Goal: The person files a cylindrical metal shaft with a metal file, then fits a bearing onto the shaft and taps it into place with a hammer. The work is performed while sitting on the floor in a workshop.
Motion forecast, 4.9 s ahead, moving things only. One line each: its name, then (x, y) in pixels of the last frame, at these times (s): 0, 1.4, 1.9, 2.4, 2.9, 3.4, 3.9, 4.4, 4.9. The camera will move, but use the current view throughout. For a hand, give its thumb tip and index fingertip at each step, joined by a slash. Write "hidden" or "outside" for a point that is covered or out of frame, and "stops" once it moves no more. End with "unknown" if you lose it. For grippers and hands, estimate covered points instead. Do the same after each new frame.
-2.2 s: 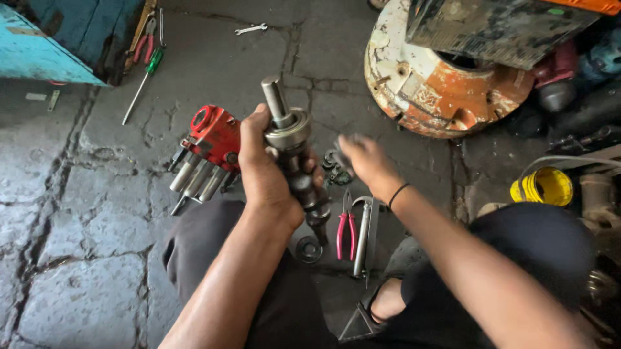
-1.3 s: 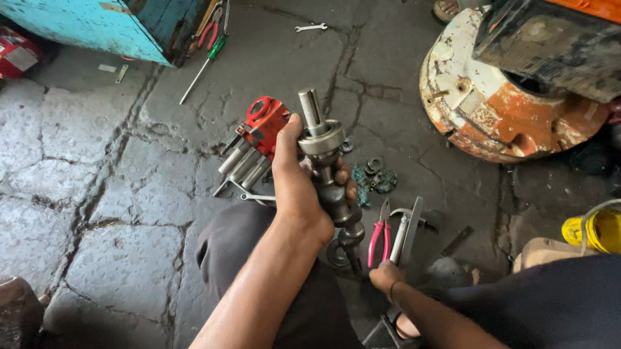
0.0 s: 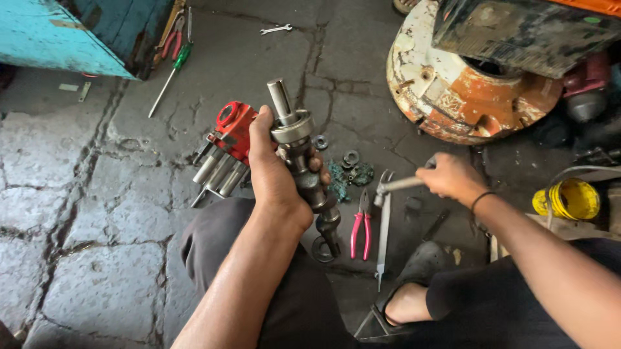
metal camshaft with bearing: (305, 173) (353, 161) (351, 160) (352, 137) (328, 145) (326, 144) (330, 141) (342, 153) (332, 154)
steel claw hammer: (403, 183) (511, 52) (472, 51) (514, 33) (528, 39) (568, 52) (536, 83) (533, 67) (538, 86)
left hand: (262, 110)/(301, 137) (351, 103)/(363, 138) (349, 105)/(360, 143) (382, 149)/(364, 138) (342, 147)/(342, 123) (340, 147)/(340, 128) (362, 131)/(352, 127) (340, 88)/(361, 122) (328, 91)/(346, 128)
right hand: (418, 178)/(428, 180) (448, 77)/(451, 63) (413, 81)/(421, 69) (434, 76)/(429, 51) (455, 64)/(437, 39) (449, 77)/(428, 72) (440, 79)/(428, 71) (448, 84)/(433, 77) (466, 76)/(453, 77)

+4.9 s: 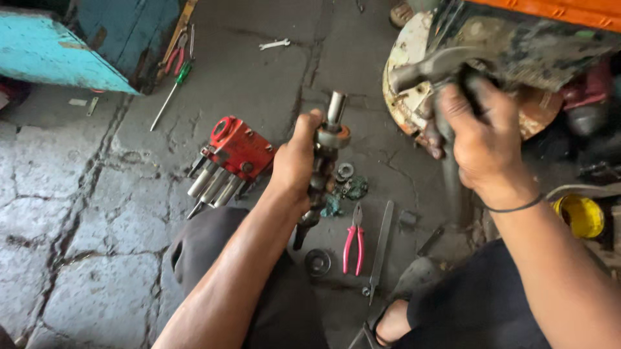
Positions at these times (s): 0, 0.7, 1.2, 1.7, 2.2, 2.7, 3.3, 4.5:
metal camshaft with bearing: (320, 170) (327, 149) (307, 150) (294, 153) (305, 141) stops
steel claw hammer: (446, 126) (448, 168) (447, 104) (429, 116) (448, 115) (408, 137) (449, 123) (477, 117)
left hand: (316, 110)/(334, 145) (357, 154)/(344, 146) (321, 149)/(315, 135) (316, 151)/(315, 137) (344, 145)/(320, 136) (336, 142)/(322, 134) (334, 146)/(321, 132) (330, 145)/(314, 133)
right hand: (442, 98)/(431, 98) (433, 123)/(417, 122) (437, 112)/(422, 122) (435, 102)/(411, 128) (462, 85)/(432, 112) (419, 127)/(408, 128) (440, 100)/(431, 118) (439, 117)/(449, 111)

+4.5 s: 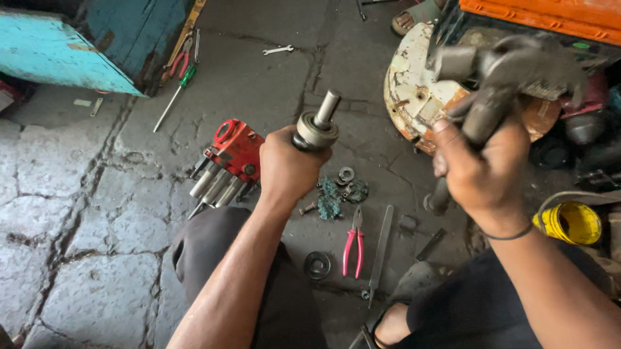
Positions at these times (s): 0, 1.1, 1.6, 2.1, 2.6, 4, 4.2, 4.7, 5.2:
metal camshaft with bearing: (302, 142) (308, 152) (297, 153) (301, 147) (313, 166) (348, 171) (316, 173) (314, 164) (313, 154)
steel claw hammer: (477, 121) (382, 140) (391, 146) (406, 130) (404, 122) (425, 123) (474, 115) (497, 131) (497, 120)
left hand: (330, 148)/(314, 136) (345, 155)/(329, 131) (328, 148)/(311, 134) (334, 151)/(315, 138) (342, 172)/(333, 149) (365, 174)/(359, 156) (347, 172)/(333, 152) (346, 159)/(329, 152) (346, 156)/(332, 138)
right hand: (439, 121)/(449, 116) (390, 176)/(387, 146) (400, 150)/(406, 151) (404, 159)/(406, 148) (394, 154)/(392, 135) (393, 142)/(398, 130) (436, 134)/(441, 129) (443, 144)/(448, 138) (454, 127)/(460, 121)

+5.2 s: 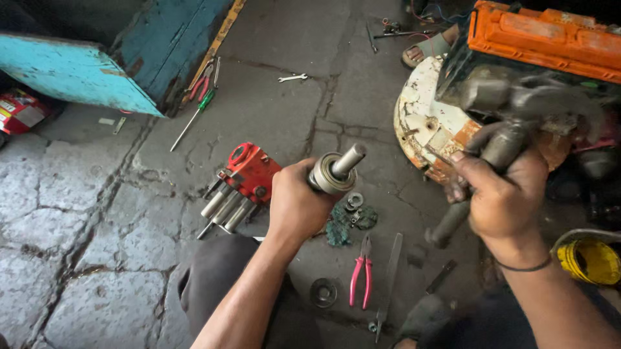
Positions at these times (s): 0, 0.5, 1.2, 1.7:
metal camshaft with bearing: (316, 181) (323, 191) (323, 198) (313, 196)
steel claw hammer: (495, 160) (488, 160) (430, 162) (452, 154)
left hand: (348, 185)/(335, 166) (352, 193)/(347, 171) (342, 200)/(341, 183) (332, 193)/(334, 184)
right hand: (453, 164)/(459, 158) (439, 156)/(448, 151) (417, 183)/(413, 152) (427, 171)/(431, 160)

